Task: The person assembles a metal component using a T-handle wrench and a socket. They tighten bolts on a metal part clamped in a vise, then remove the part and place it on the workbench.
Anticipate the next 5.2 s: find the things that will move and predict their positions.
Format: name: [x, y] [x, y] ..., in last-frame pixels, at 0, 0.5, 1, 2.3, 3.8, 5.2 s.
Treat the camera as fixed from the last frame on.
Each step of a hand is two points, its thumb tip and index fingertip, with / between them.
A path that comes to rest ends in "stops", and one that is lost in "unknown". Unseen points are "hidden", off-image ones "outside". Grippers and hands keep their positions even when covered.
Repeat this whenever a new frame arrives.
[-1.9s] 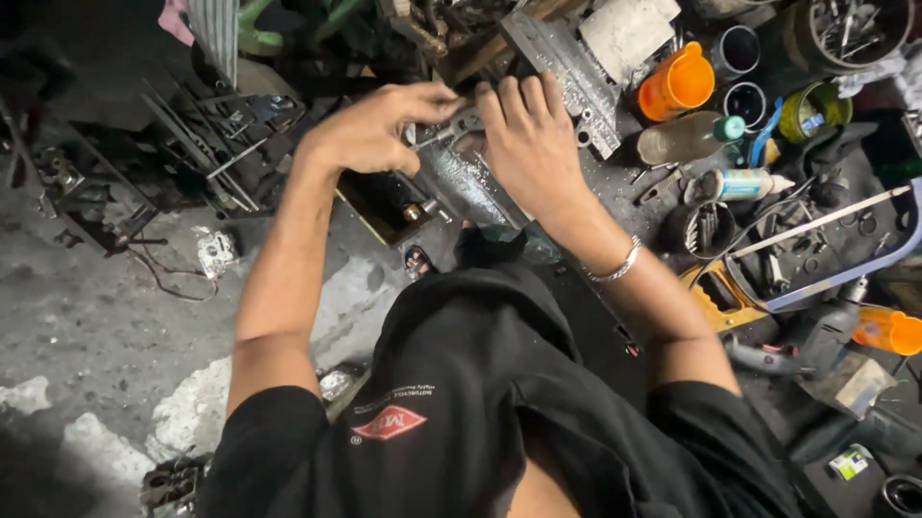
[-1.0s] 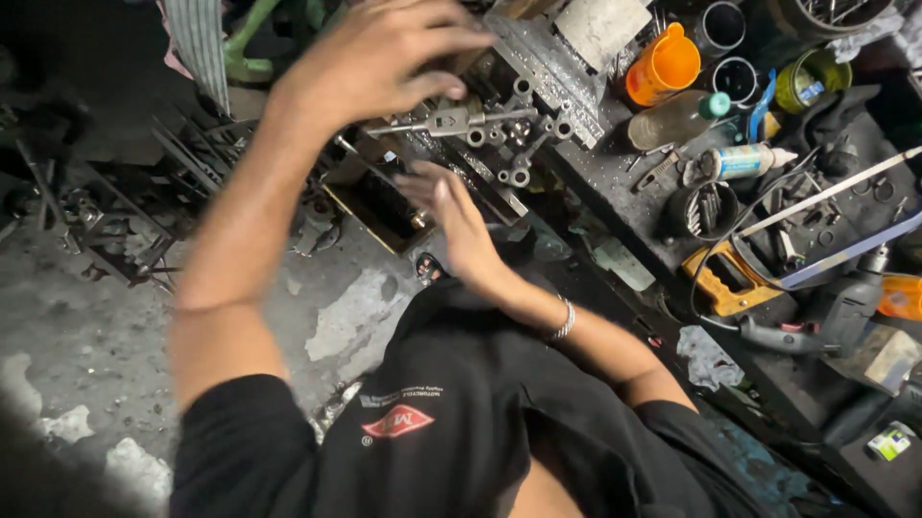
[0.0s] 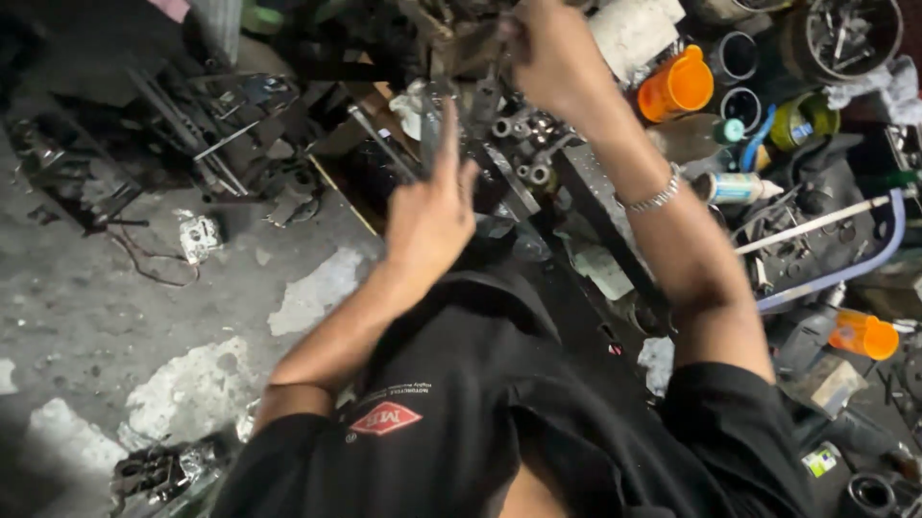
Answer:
metal T-handle tap wrench: [486, 101] [555, 116] [545, 100] [542, 99] [498, 81] [467, 72]
left hand: [472, 170]/[442, 116] [432, 249]/[428, 232] [440, 244]/[440, 232] [457, 208]/[466, 203] [498, 96]/[492, 77] [479, 90]/[482, 77]
right hand: [505, 38]/outside [574, 93]/[584, 38] [558, 72]/[589, 46] [500, 37]/[523, 26] [585, 278]/[570, 254] [547, 260]/[536, 241]

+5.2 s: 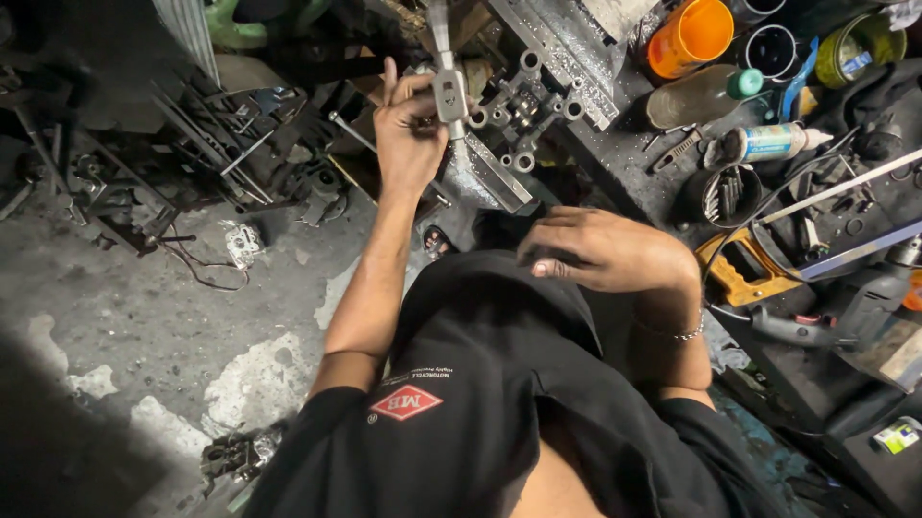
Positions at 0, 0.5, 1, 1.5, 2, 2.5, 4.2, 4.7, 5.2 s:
metal T-handle tap wrench: [451, 95] [501, 156] [559, 215] [528, 94] [547, 72] [547, 74] hidden hidden hidden
left hand: [465, 110]/[465, 98] [493, 138]/[502, 131] [524, 221]/[554, 194] [525, 87]/[532, 87] [548, 67]/[542, 62] [573, 62]/outside unknown
right hand: [535, 275]/[526, 256] [587, 180]/[558, 161] [557, 228]/[571, 205] [560, 210]/[564, 185] [589, 196]/[595, 165] [518, 145]/[543, 129] [531, 136]/[547, 119] [511, 133]/[531, 118] [530, 141]/[546, 137]

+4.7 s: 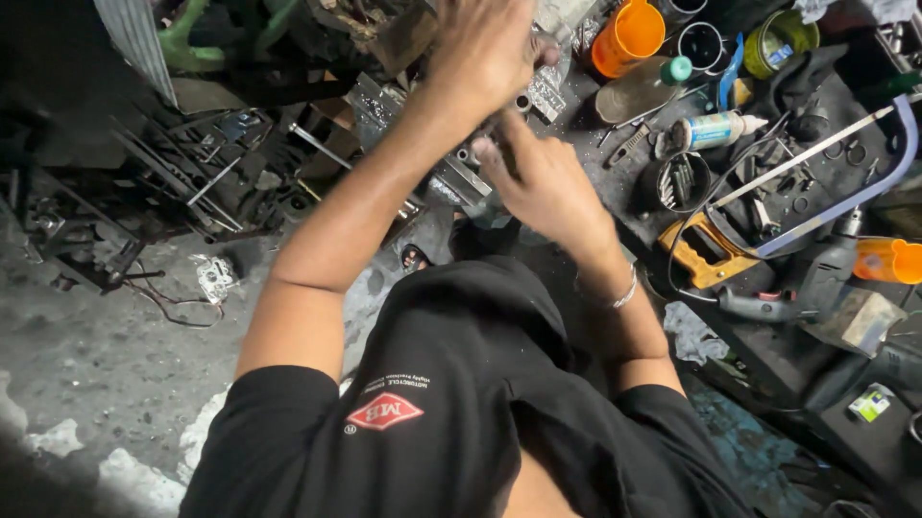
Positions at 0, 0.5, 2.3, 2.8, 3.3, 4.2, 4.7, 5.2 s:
metal T-handle tap wrench: hidden hidden [520, 76] [564, 61] [519, 70] [524, 91] [514, 106] [517, 118]
right hand: [494, 139]/[513, 125] [513, 147]/[529, 142] [507, 49]/[532, 27] [572, 17]/outside [489, 99]/[514, 137] [553, 35]/[562, 26] [471, 135]/[492, 166] [586, 108]/[597, 131]

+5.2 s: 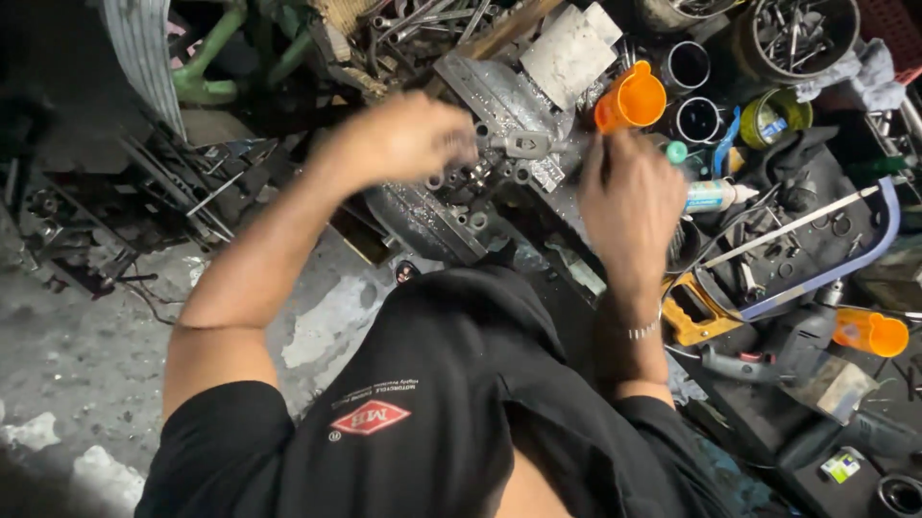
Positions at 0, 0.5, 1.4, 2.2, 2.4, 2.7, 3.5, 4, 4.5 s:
metal T-handle tap wrench: [526, 145] [526, 121] [542, 113] [527, 109] [544, 103] [535, 102] [520, 99] [526, 101] [516, 102]
left hand: [484, 146]/[477, 147] [489, 134]/[480, 129] [491, 166]/[474, 134] [482, 142]/[478, 120] [475, 133]/[479, 111] [576, 40]/[580, 35] [471, 52]/[484, 45] [506, 105]/[515, 77] [492, 32]/[503, 16]
right hand: [592, 139]/[603, 161] [580, 77]/[585, 97] [628, 56]/[633, 66] [585, 74]/[590, 78] [609, 70]/[613, 96] [495, 143]/[502, 157] [579, 128]/[574, 142] [589, 81]/[586, 91] [541, 144]/[543, 169]

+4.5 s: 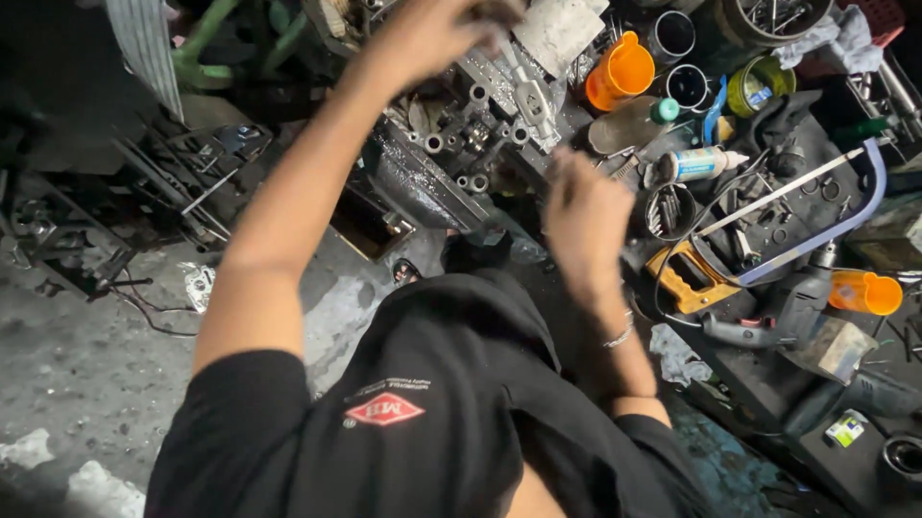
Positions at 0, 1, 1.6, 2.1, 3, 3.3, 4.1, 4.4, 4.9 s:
metal T-handle tap wrench: [532, 104] [549, 98] [542, 101] [545, 100] [548, 95] [565, 102] [557, 107] [572, 132] [568, 121]
left hand: [510, 32]/[522, 16] [566, 166]/[541, 176] [545, 26]/[572, 25] [550, 169]/[524, 85] [504, 100]/[566, 76] [563, 82]/[570, 43] [561, 3]/outside [595, 196]/[537, 124] [568, 196]/[550, 118]

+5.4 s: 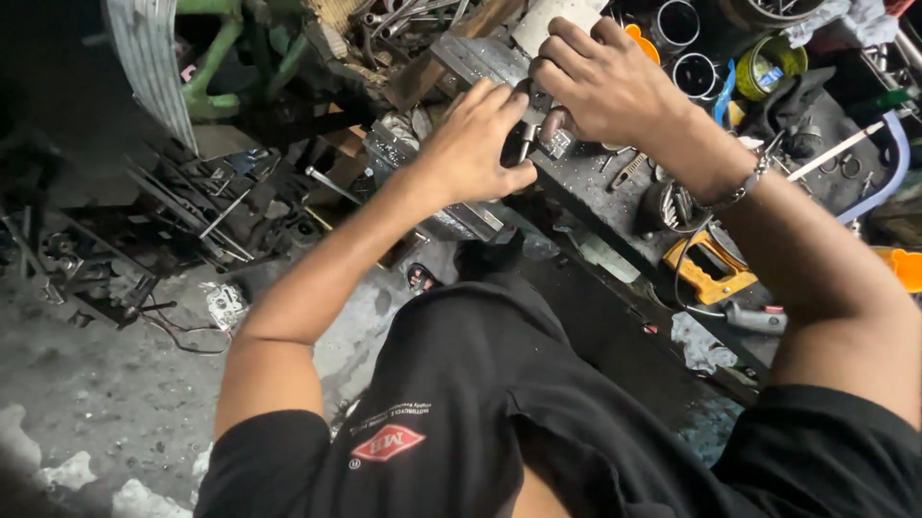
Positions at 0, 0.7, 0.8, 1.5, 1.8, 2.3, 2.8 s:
metal T-handle tap wrench: [536, 109] [522, 102] [509, 96] [536, 100] [518, 108] [511, 93] [521, 87]
left hand: [527, 175]/[519, 101] [508, 114]/[549, 65] [497, 111]/[518, 54] [562, 150]/[557, 107] [475, 133]/[493, 108] [486, 122]/[471, 124] unknown
right hand: [553, 120]/[546, 71] [482, 164]/[547, 89] [494, 157]/[531, 78] [503, 28]/[468, 14] [574, 85]/[575, 76] [567, 69]/[566, 43] [525, 130]/[551, 112]

